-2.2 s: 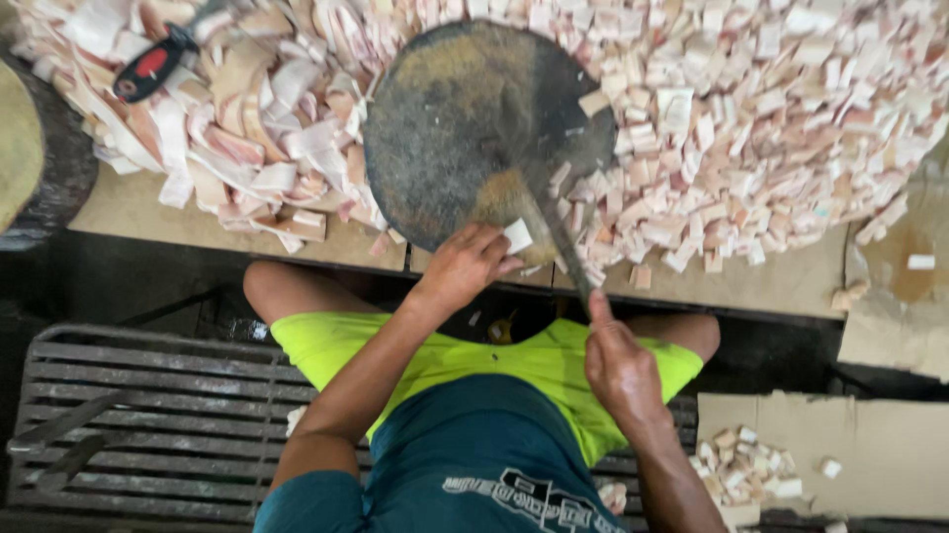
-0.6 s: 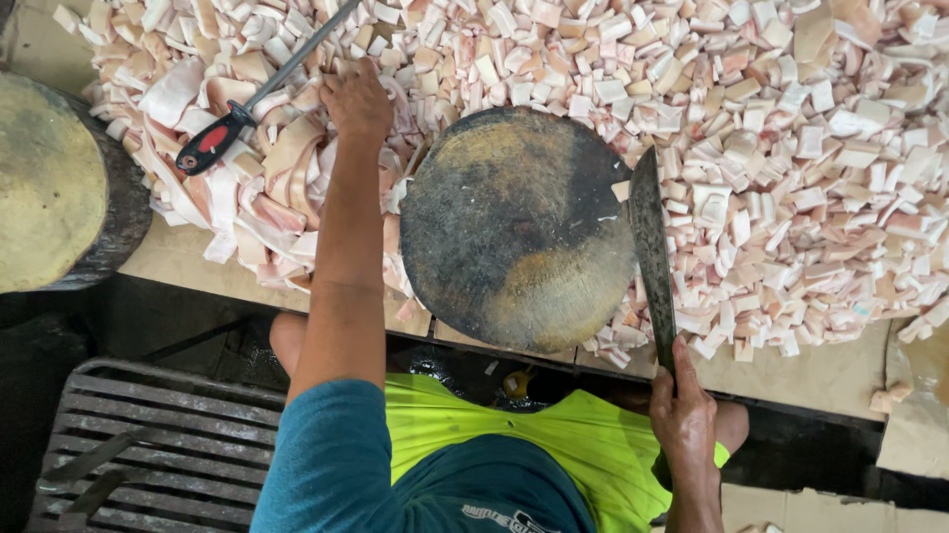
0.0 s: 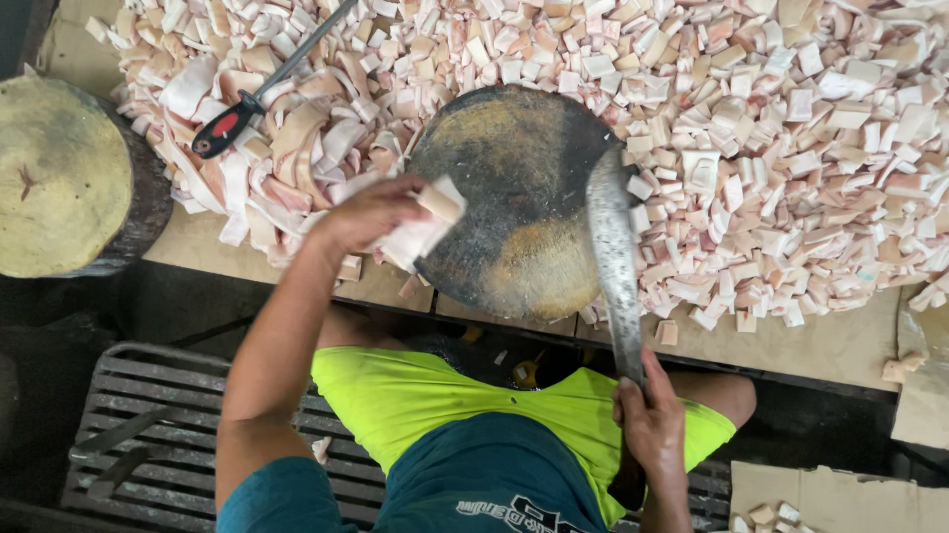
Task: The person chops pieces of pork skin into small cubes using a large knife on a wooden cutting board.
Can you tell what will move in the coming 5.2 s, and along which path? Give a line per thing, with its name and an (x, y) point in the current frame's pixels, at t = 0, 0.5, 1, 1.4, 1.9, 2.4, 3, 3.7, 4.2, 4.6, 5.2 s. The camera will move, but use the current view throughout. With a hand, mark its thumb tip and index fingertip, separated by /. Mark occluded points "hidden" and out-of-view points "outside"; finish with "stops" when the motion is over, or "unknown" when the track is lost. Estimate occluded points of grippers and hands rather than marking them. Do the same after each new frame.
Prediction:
large knife with wooden handle: (623, 308) (602, 310) (610, 315) (631, 318) (618, 291) (586, 286) (603, 287) (569, 299) (570, 311) (579, 324) (647, 306)
pale pork skin strip: (433, 210) (444, 263) (433, 227) (552, 286) (548, 292) (543, 293) (538, 289) (542, 290) (538, 295) hidden hidden
curled pork skin strip with ragged pink end: (411, 240) (464, 216) (473, 229) (471, 230) (471, 230) (471, 230) (471, 230) (471, 230) (471, 230) (472, 226) (554, 280)
left hand: (428, 214)/(435, 185) (452, 274)/(457, 249) (447, 240)/(446, 232) (561, 308)/(558, 262) (539, 322)/(541, 278) (522, 318)/(529, 289) (503, 318)/(521, 303) (518, 313)/(534, 299) (517, 312)/(530, 299) (458, 243)/(451, 221) (537, 279)/(545, 267)
right hand: (623, 382)/(637, 346) (606, 373)/(621, 333) (610, 374)/(628, 334) (624, 387)/(645, 350) (628, 390)/(641, 359) (611, 393)/(616, 350) (628, 395)/(637, 354) (600, 400)/(602, 356) (607, 411)/(610, 369) (622, 416)/(623, 379) (654, 380)/(670, 343)

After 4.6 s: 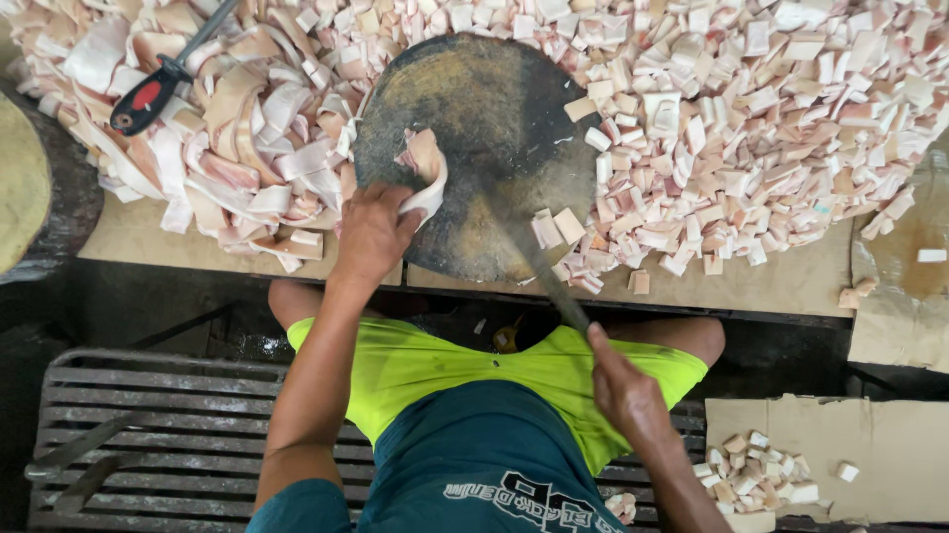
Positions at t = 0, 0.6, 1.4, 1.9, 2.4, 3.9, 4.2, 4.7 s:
large knife with wooden handle: (549, 278) (613, 254) (566, 235) (721, 222) (736, 207) (622, 219) (550, 255) (554, 246)
curled pork skin strip with ragged pink end: (429, 190) (518, 236) (505, 237) (517, 239) (514, 241) (496, 249) stops
left hand: (417, 210)/(406, 187) (501, 237)/(508, 224) (513, 255)/(516, 227) (520, 255)/(519, 232) (522, 256)/(519, 235) (468, 286)/(471, 263) (467, 284)/(466, 267) (477, 281)/(478, 263)
right hand: (598, 363)/(596, 326) (626, 325)/(638, 287) (594, 339)/(600, 297) (659, 339)/(694, 338) (655, 359)/(680, 334) (624, 345)/(645, 310) (584, 342)/(582, 301) (585, 346)/(585, 305)

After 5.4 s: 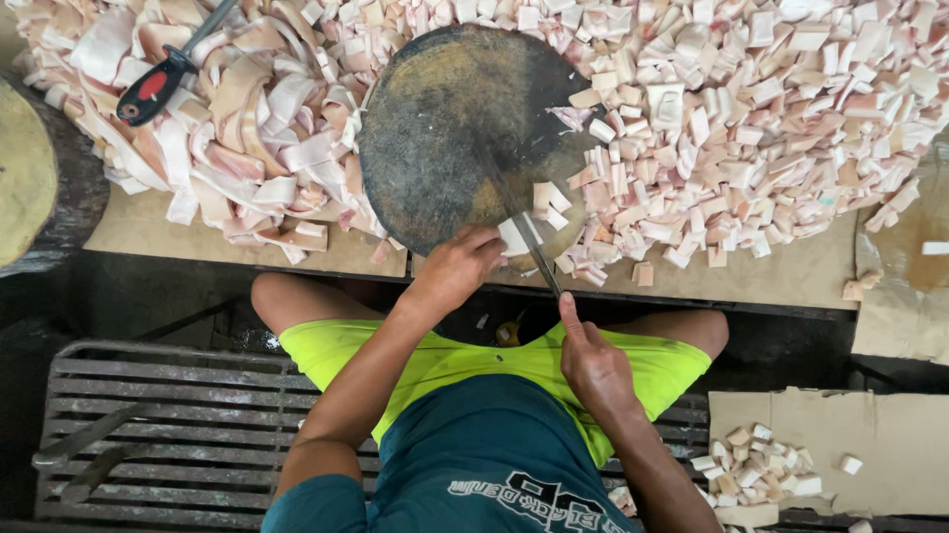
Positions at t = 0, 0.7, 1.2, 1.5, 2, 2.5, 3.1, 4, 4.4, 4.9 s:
large knife with wooden handle: (531, 244) (552, 243) (647, 159) (689, 161) (508, 92) (537, 70) (542, 68) (547, 82) (560, 159) (571, 164)
left hand: (502, 267)/(499, 254) (496, 266)/(497, 254) (394, 243)/(377, 243) (558, 346)/(542, 271) (497, 254)/(483, 230) (525, 235)/(512, 213) (524, 238)/(510, 216) (535, 239)/(512, 201) (294, 146)/(212, 75) (239, 72)/(221, 36)
right hand: (579, 335)/(579, 298) (588, 347)/(588, 307) (689, 246)/(688, 218) (639, 253)/(696, 210) (556, 267)/(616, 233) (651, 159)/(712, 145) (738, 86)/(761, 80) (511, 179)/(513, 152) (548, 222)/(546, 213) (577, 230)/(575, 231)

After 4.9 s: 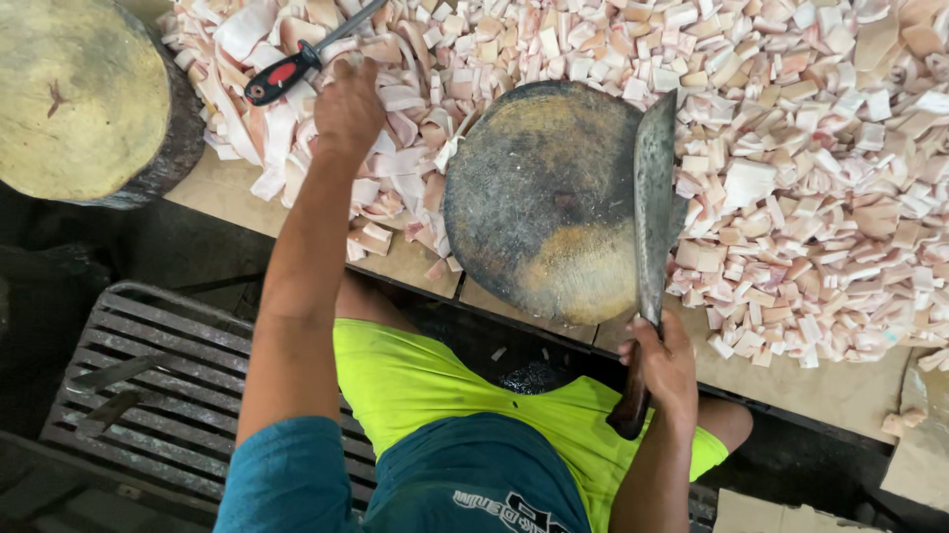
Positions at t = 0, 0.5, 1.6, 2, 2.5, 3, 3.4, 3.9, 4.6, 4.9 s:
large knife with wooden handle: (651, 255) (656, 279) (682, 295) (680, 316) (677, 318) (652, 332) (632, 310) (634, 313) (702, 309) (673, 323)
long white pork skin strip: hidden (394, 143) (559, 196) (511, 199) (592, 299) (580, 314) (579, 310) (580, 312) (590, 307) (590, 306)
curved pink pork skin strip: hidden (399, 184) (498, 231) (538, 249) stops
left hand: (369, 91)/(365, 57) (399, 158)/(387, 109) (523, 226)/(533, 158) (512, 209)/(514, 198) (554, 318)/(584, 292) (547, 332)/(563, 297) (541, 332)/(550, 311) (545, 335)/(562, 320) (556, 329)/(576, 314) (560, 330)/(577, 318)
right hand: (641, 319)/(638, 318) (644, 335)/(643, 328) (660, 353)/(663, 337) (656, 378)/(682, 337) (661, 410)/(694, 377) (656, 421)/(673, 387) (649, 427)/(660, 385) (649, 428)/(661, 388) (674, 438)/(709, 420) (667, 442)/(685, 407)

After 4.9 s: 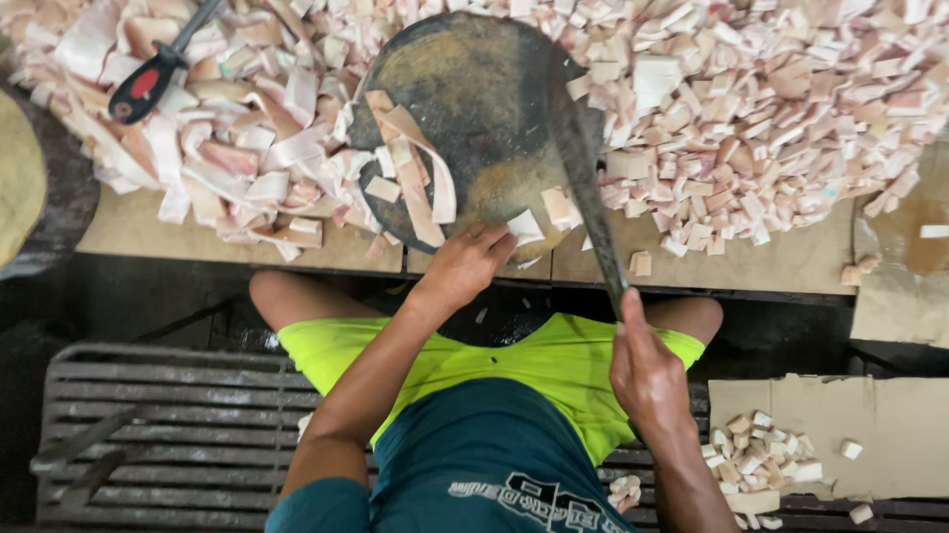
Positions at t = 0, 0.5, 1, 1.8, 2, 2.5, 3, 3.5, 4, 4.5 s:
large knife with wooden handle: (596, 222) (571, 248) (643, 241) (637, 209) (658, 198) (574, 231) (573, 238) (595, 239) (584, 241) (534, 286)
curved pink pork skin strip: (442, 175) (442, 175) (441, 176) (543, 222) (539, 232) (526, 240) (518, 244) (517, 242) (515, 244) hidden
left hand: (496, 264)/(509, 247) (507, 258)/(501, 242) (454, 212)/(436, 176) (485, 256)/(509, 234) (482, 262)/(507, 243) (473, 271)/(480, 248) (486, 270)/(494, 257) (489, 270)/(500, 257) (498, 267)/(498, 259) (436, 202)/(411, 185)
right hand: (619, 337)/(624, 299) (596, 350)/(612, 309) (644, 319)/(660, 279) (634, 325)/(660, 291) (653, 323)/(691, 302) (617, 328)/(625, 293) (613, 341)/(612, 294) (617, 343)/(622, 302) (610, 351)/(622, 319) (589, 371)/(589, 330)

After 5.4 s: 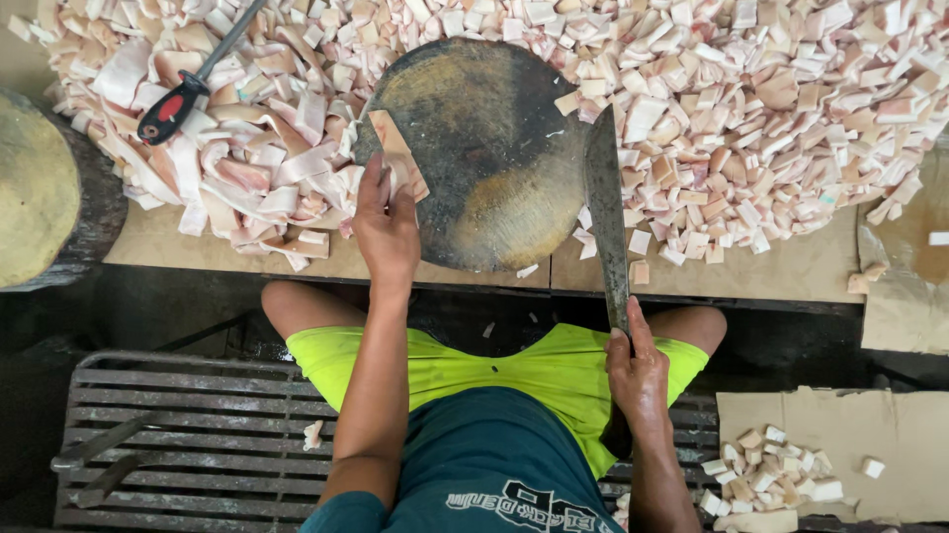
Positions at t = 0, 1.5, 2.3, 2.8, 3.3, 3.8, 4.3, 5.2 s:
large knife with wooden handle: (612, 264) (604, 244) (581, 238) (573, 244) (568, 249) (526, 293) (641, 266) (685, 198)
narrow tan pork skin strip: (391, 190) (500, 243) (499, 247) (502, 249) (498, 251) (483, 253) hidden hidden
ragged white pork skin strip: hidden (493, 162) (493, 162) (493, 162) (493, 162) (493, 162) (514, 159) (518, 231)
left hand: (410, 192)/(382, 158) (491, 251)/(528, 213) (471, 268)/(477, 249) (469, 269)/(481, 259) (474, 265)/(481, 261) (401, 193)/(399, 168) (503, 186)/(494, 166) (473, 255)/(493, 230)
right hand: (616, 337)/(632, 301) (629, 329)/(634, 287) (603, 354)/(610, 312) (600, 354)/(603, 313) (596, 362)/(603, 324) (581, 386)/(582, 342) (643, 339)/(663, 304) (646, 343)/(680, 317)

